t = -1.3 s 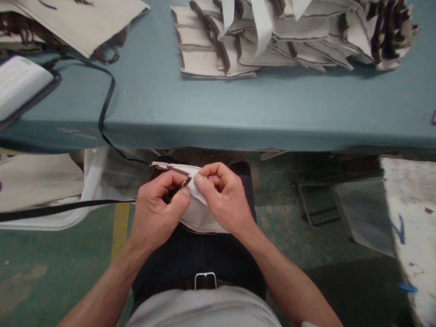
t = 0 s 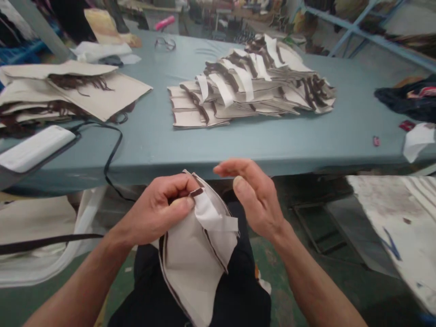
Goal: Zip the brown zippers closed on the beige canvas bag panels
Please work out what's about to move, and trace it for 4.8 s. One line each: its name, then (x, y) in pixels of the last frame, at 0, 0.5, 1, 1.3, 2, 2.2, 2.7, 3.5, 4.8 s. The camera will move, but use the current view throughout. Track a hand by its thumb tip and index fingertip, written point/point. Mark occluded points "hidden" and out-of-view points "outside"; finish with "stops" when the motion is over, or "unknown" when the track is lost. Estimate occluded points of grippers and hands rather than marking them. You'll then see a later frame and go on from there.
beige canvas bag with brown trim: (194, 253) (181, 258) (168, 261) (168, 263) (175, 261) (177, 260) (174, 260) (173, 267) (168, 280)
white fabric label strip: (214, 216) (208, 232) (195, 228) (195, 239) (190, 246) (193, 245) (188, 249) (184, 247) (180, 260)
left hand: (192, 203)/(191, 212) (186, 203)/(188, 216) (171, 199)/(178, 204) (167, 201)/(180, 205) (174, 208)/(188, 210) (173, 205)/(181, 205) (173, 210)/(173, 222) (182, 218)/(168, 230) (171, 212)/(166, 232)
right hand: (226, 179)/(216, 171) (186, 209)/(209, 205) (185, 202)/(197, 206) (183, 206)/(199, 209) (189, 213)/(199, 215) (196, 213)/(194, 216) (194, 216)/(192, 224) (189, 217)/(190, 222) (160, 226)/(203, 229)

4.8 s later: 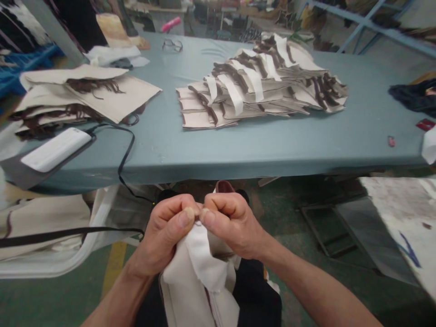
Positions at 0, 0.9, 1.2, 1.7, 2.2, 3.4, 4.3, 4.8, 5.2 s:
beige canvas bag with brown trim: (194, 277) (207, 238) (239, 225) (238, 246) (227, 247) (216, 251) (216, 250) (214, 250) (217, 252)
white fabric label strip: (203, 259) (147, 251) (196, 244) hidden hidden hidden hidden hidden hidden
left hand: (194, 213)/(186, 232) (138, 183)/(152, 210) (212, 219)/(209, 201) (228, 204)/(229, 215) (221, 205)/(222, 220) (216, 211)/(204, 225) (206, 209)/(205, 216) (207, 206)/(204, 215) (205, 212)/(200, 221)
right hand: (186, 226)/(222, 230) (235, 194)/(236, 201) (254, 206)/(263, 220) (247, 202)/(255, 210) (218, 216)/(235, 213) (214, 209)/(227, 211) (216, 208)/(215, 210) (222, 196)/(221, 207) (223, 203)/(222, 209)

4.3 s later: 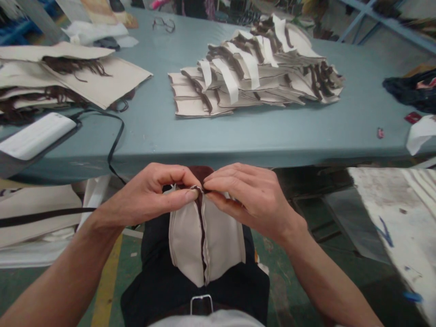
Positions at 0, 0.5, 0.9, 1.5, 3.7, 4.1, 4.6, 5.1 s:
beige canvas bag with brown trim: (206, 232) (204, 231) (207, 234) (205, 225) (213, 238) (204, 238) (200, 237) (199, 243)
left hand: (197, 194)/(196, 201) (198, 191)/(195, 199) (196, 197)/(191, 205) (194, 185)/(191, 193) (201, 188)/(197, 200) (194, 184)/(196, 194) (189, 199)/(176, 219) (189, 208)/(179, 232)
right hand: (206, 191)/(205, 193) (212, 180)/(212, 191) (214, 188)/(213, 193) (209, 180)/(208, 183) (217, 191)/(214, 200) (207, 189)/(206, 196) (202, 201)/(201, 206) (204, 209)/(204, 220)

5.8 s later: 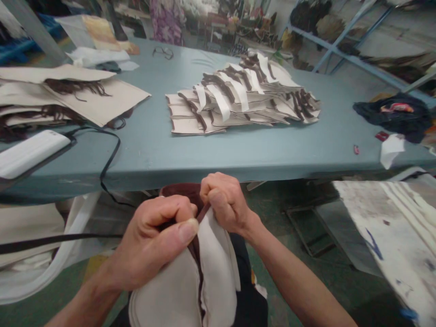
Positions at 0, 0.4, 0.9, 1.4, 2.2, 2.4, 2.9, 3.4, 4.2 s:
beige canvas bag with brown trim: (194, 268) (211, 245) (207, 237) (219, 238) (213, 250) (212, 254) (211, 248) (210, 252) (209, 252)
left hand: (198, 219)/(168, 244) (177, 201)/(174, 215) (210, 202)/(206, 212) (207, 206)/(204, 220) (208, 227)/(211, 237) (204, 225)/(208, 237) (199, 223)/(198, 234) (202, 223)/(203, 236) (198, 220)/(187, 236)
right hand: (212, 190)/(210, 209) (232, 195)/(234, 205) (208, 212)/(222, 204) (205, 210)/(218, 203) (215, 222)/(220, 221) (212, 224)/(220, 226) (208, 219)/(213, 220) (209, 218)/(212, 223) (210, 210)/(206, 216)

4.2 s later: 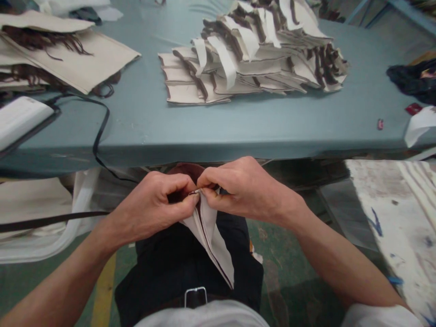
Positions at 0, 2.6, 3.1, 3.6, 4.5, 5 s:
beige canvas bag with brown trim: (206, 227) hidden hidden (156, 165) (188, 209) (191, 213)
white fabric label strip: (200, 55) (202, 64) (194, 56) (152, 82) (188, 172) (188, 174)
right hand: (208, 185)/(203, 192) (189, 42)/(201, 44) (183, 38)/(186, 46) (154, 66)/(167, 87) (192, 170)/(197, 182) (187, 168)/(195, 182)

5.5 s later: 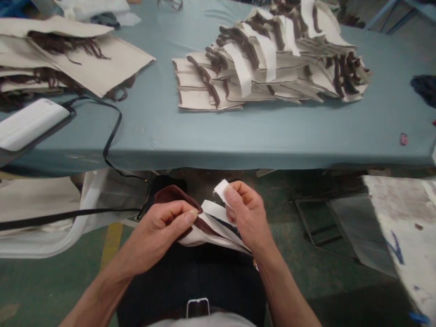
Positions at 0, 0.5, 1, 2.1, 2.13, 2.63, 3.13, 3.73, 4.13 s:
beige canvas bag with brown trim: (198, 227) (194, 226) (193, 224) (193, 219) (193, 219) (198, 220) (198, 218) (191, 211) (203, 227)
white fabric label strip: (219, 200) (214, 218) (210, 215) (207, 208) (207, 208) (210, 206) (209, 205) (208, 214) (212, 220)
left hand: (199, 212)/(193, 233) (203, 203)/(193, 227) (199, 202)/(190, 227) (196, 197)/(192, 215) (196, 197)/(192, 215) (200, 209)/(200, 210) (195, 205)/(199, 205) (198, 207)/(203, 211) (198, 202)/(203, 203)
right hand: (222, 188)/(223, 203) (210, 214)/(219, 228) (206, 210)/(216, 222) (198, 204)/(207, 211) (198, 204)/(207, 211) (200, 202)/(210, 210) (201, 200)/(207, 207) (206, 192)/(205, 208) (212, 185)/(213, 197)

